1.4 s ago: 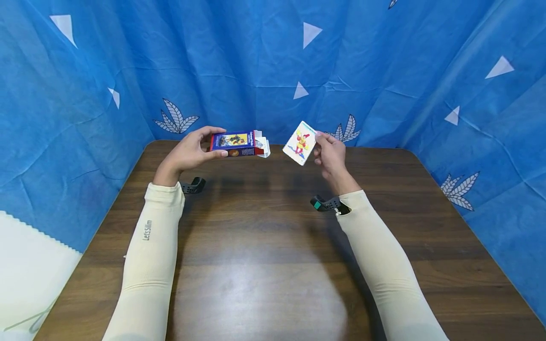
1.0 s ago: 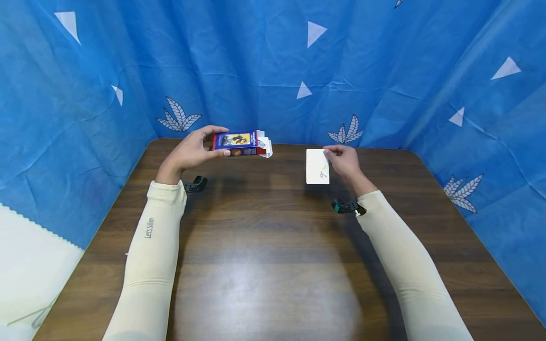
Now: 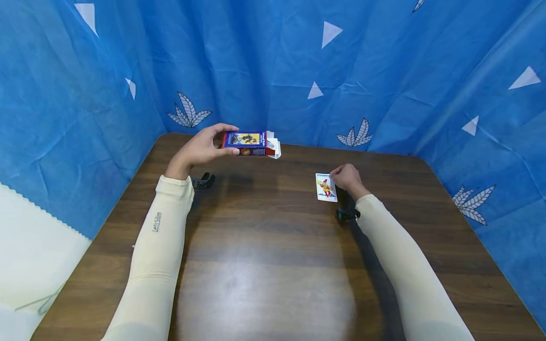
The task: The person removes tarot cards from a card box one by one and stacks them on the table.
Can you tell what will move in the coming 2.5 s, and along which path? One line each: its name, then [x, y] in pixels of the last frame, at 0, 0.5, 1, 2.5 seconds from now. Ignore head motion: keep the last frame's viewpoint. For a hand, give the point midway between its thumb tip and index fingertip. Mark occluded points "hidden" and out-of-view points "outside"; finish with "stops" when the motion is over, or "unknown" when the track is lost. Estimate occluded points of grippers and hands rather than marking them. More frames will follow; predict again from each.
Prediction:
right hand: [332, 177] [334, 169] [298, 137] [285, 147]

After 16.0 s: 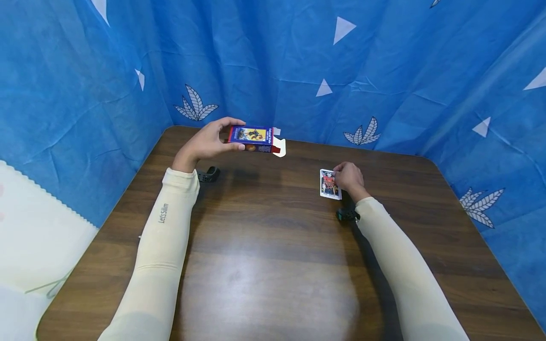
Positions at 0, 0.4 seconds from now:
right hand: [337, 172] [328, 157]

